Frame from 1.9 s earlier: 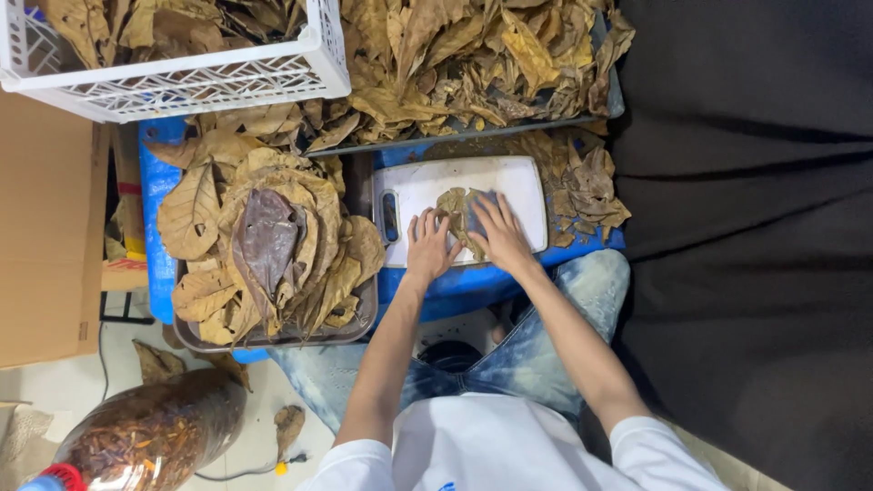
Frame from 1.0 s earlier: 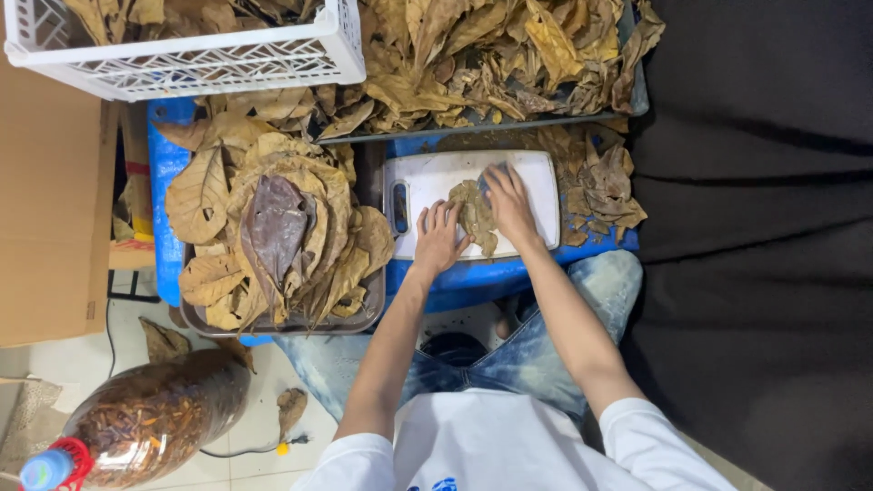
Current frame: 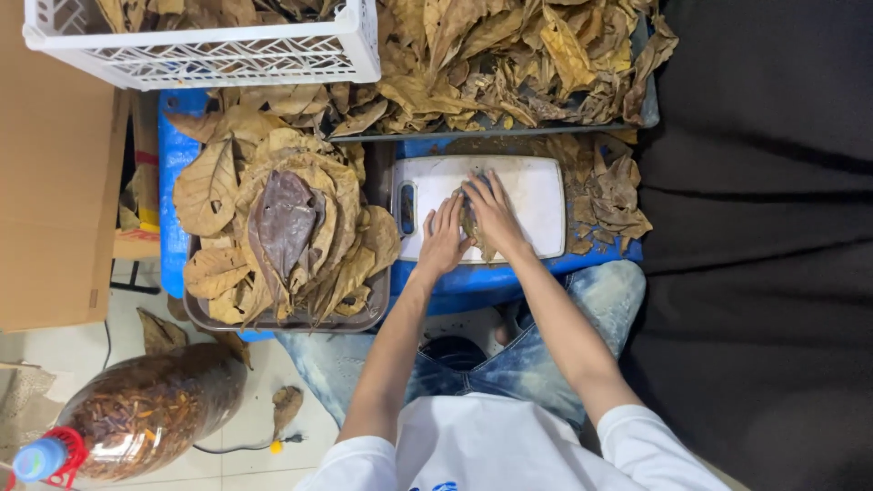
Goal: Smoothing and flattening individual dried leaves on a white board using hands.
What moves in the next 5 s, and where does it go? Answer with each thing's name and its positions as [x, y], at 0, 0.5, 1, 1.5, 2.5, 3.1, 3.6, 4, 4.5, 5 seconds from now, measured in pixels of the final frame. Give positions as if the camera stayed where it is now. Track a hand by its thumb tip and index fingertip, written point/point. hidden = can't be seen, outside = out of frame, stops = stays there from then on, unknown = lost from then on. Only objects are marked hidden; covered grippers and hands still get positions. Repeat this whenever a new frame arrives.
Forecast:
blue-grey cloth: [479, 188] [539, 205] [548, 205] [548, 205] [544, 203] [482, 225] [481, 215] [499, 235] [495, 217] [501, 196]
round olive-tan dried leaf: [473, 221] [486, 216] [481, 220] [496, 208] [477, 209] [480, 201] [475, 201] [483, 204] [479, 205] [476, 211]
left hand: [476, 240]/[460, 196] [475, 243]/[463, 200] [472, 243]/[466, 207] [464, 229]/[461, 198] [480, 244]/[472, 213] [476, 242]/[467, 211] [479, 239]/[466, 202] [481, 244]/[481, 215] stops
right hand: [472, 205]/[463, 187] [529, 211]/[527, 190] [492, 222]/[508, 206] [496, 216]/[498, 203] [520, 213]/[533, 183] [476, 238]/[470, 218] [480, 222]/[471, 205] [494, 243]/[485, 230] [483, 239]/[480, 209] [496, 210]/[491, 185]

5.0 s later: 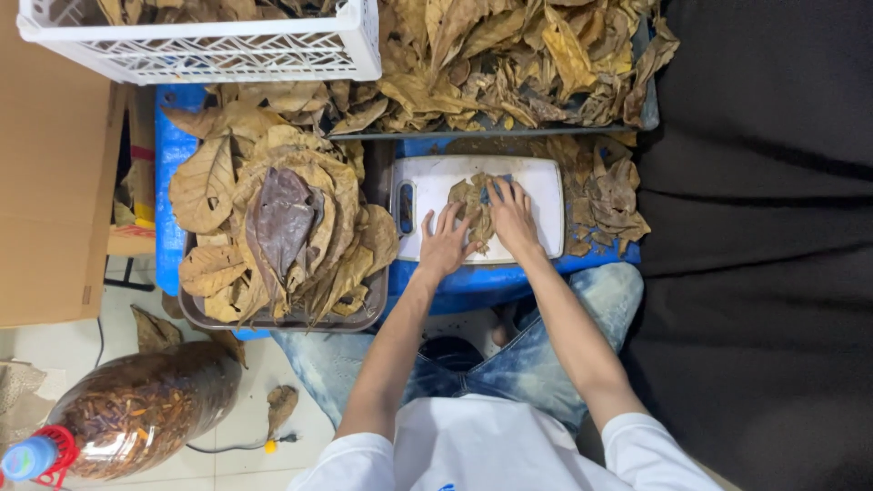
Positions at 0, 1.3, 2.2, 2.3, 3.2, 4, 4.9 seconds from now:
blue-grey cloth: [496, 192] [506, 180] [457, 167] [465, 162] [458, 166] [498, 216] [487, 194]
round olive-tan dried leaf: [472, 207] [474, 211] [474, 216] [472, 213] [476, 216] [500, 217] [479, 217]
left hand: [481, 241]/[473, 216] [475, 243]/[463, 208] [477, 241]/[455, 199] [477, 242]/[455, 200] [477, 241]/[457, 198] [476, 243]/[479, 208] [473, 237]/[466, 217]
right hand: [492, 206]/[486, 181] [498, 191]/[498, 169] [462, 176]/[457, 154] [470, 177]/[465, 154] [459, 175]/[454, 153] [498, 229]/[485, 211] [488, 201]/[483, 181]

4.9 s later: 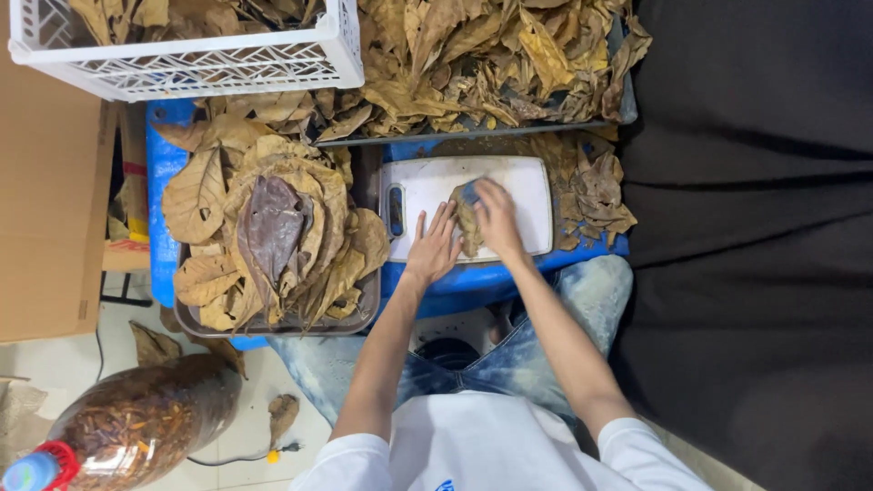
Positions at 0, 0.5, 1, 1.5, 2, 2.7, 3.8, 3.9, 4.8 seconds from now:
blue-grey cloth: [476, 195] [483, 225] [485, 196] [495, 211] [485, 207] [500, 229] [482, 189] [489, 186] [483, 172]
round olive-tan dried leaf: [469, 218] [476, 200] [450, 197] [452, 195] [453, 194] [463, 199] [454, 205] [458, 203] [462, 207]
right hand: [478, 202]/[472, 182] [491, 239]/[474, 222] [486, 209]/[479, 187] [501, 231]/[485, 209] [485, 226]/[475, 202] [507, 244]/[491, 225] [477, 202]/[477, 179] [485, 199]/[485, 178] [481, 186]/[474, 166]

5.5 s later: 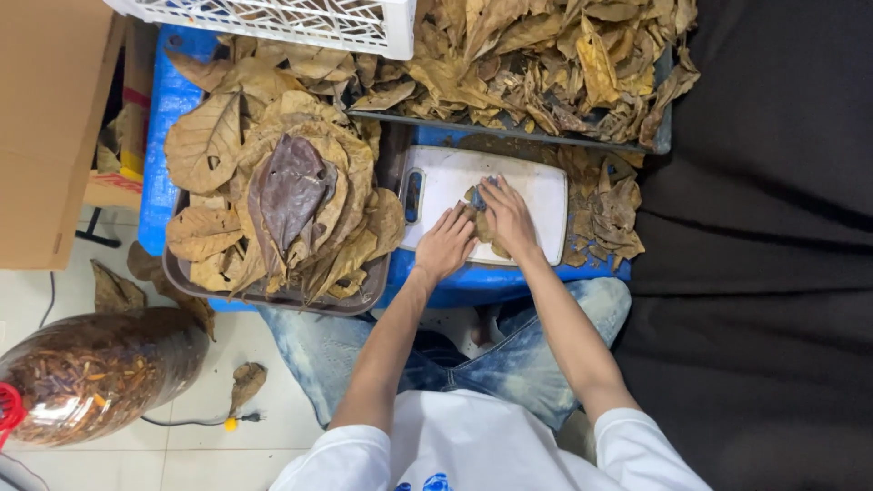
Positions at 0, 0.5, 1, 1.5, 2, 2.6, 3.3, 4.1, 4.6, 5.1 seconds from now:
blue-grey cloth: [484, 196] [517, 189] [484, 205] [524, 191] [487, 215] [500, 209] [472, 178] [493, 206] [483, 212] [465, 187]
left hand: [480, 239]/[467, 226] [479, 240]/[469, 219] [479, 242]/[471, 212] [473, 239]/[475, 214] [473, 242]/[472, 210] [469, 240]/[473, 204] [471, 236]/[467, 194] [471, 234]/[478, 208] [468, 238]/[468, 195] [474, 237]/[465, 194]
right hand: [487, 207]/[477, 186] [515, 199]/[513, 182] [490, 216]/[482, 192] [522, 203]/[522, 183] [491, 225]/[486, 203] [506, 222]/[501, 202] [479, 189]/[475, 168] [501, 217]/[494, 195] [490, 223]/[486, 204] [470, 205]/[459, 182]

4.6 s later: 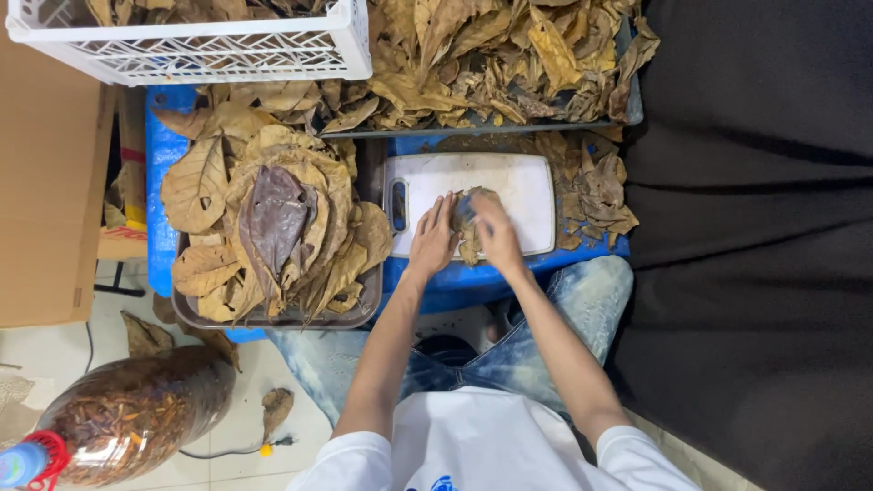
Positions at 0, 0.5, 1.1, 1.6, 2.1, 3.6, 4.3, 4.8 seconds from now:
blue-grey cloth: [471, 209] [451, 186] [472, 221] [526, 197] [540, 187] stops
round olive-tan dried leaf: [471, 225] [475, 219] [477, 202] [473, 207] [482, 192] [276, 198] [283, 201] [283, 201]
left hand: [458, 236]/[451, 194] [463, 234]/[448, 193] [464, 237]/[459, 203] [464, 236]/[454, 207] [470, 216]/[463, 203] [297, 235]/[284, 196] [428, 160]/[436, 135] [575, 57]/[577, 24]
right hand: [476, 219]/[469, 201] [455, 204]/[441, 182] [476, 233]/[467, 215] [522, 210]/[519, 190] [485, 212]/[501, 197] [310, 242]/[299, 212] [519, 182]/[508, 170] [612, 7]/outside

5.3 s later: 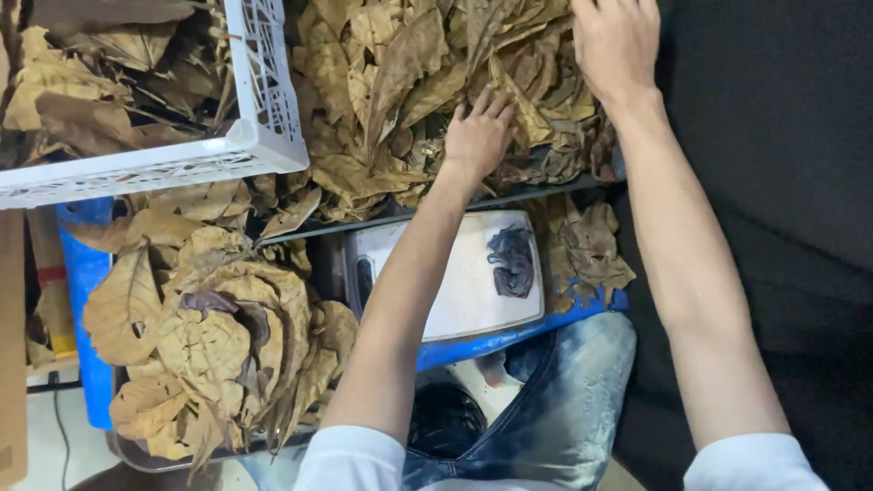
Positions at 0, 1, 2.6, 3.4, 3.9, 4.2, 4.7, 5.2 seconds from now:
split yellow-brown dried leaf: hidden hidden hidden [455, 307] [439, 294] [439, 291] [447, 281] [445, 286]
left hand: [513, 130]/[511, 102] [428, 157]/[423, 139] outside [436, 324]/[436, 304] [439, 322]/[436, 299] [438, 311]/[434, 283] [448, 309]/[456, 277] [443, 306]/[448, 284]

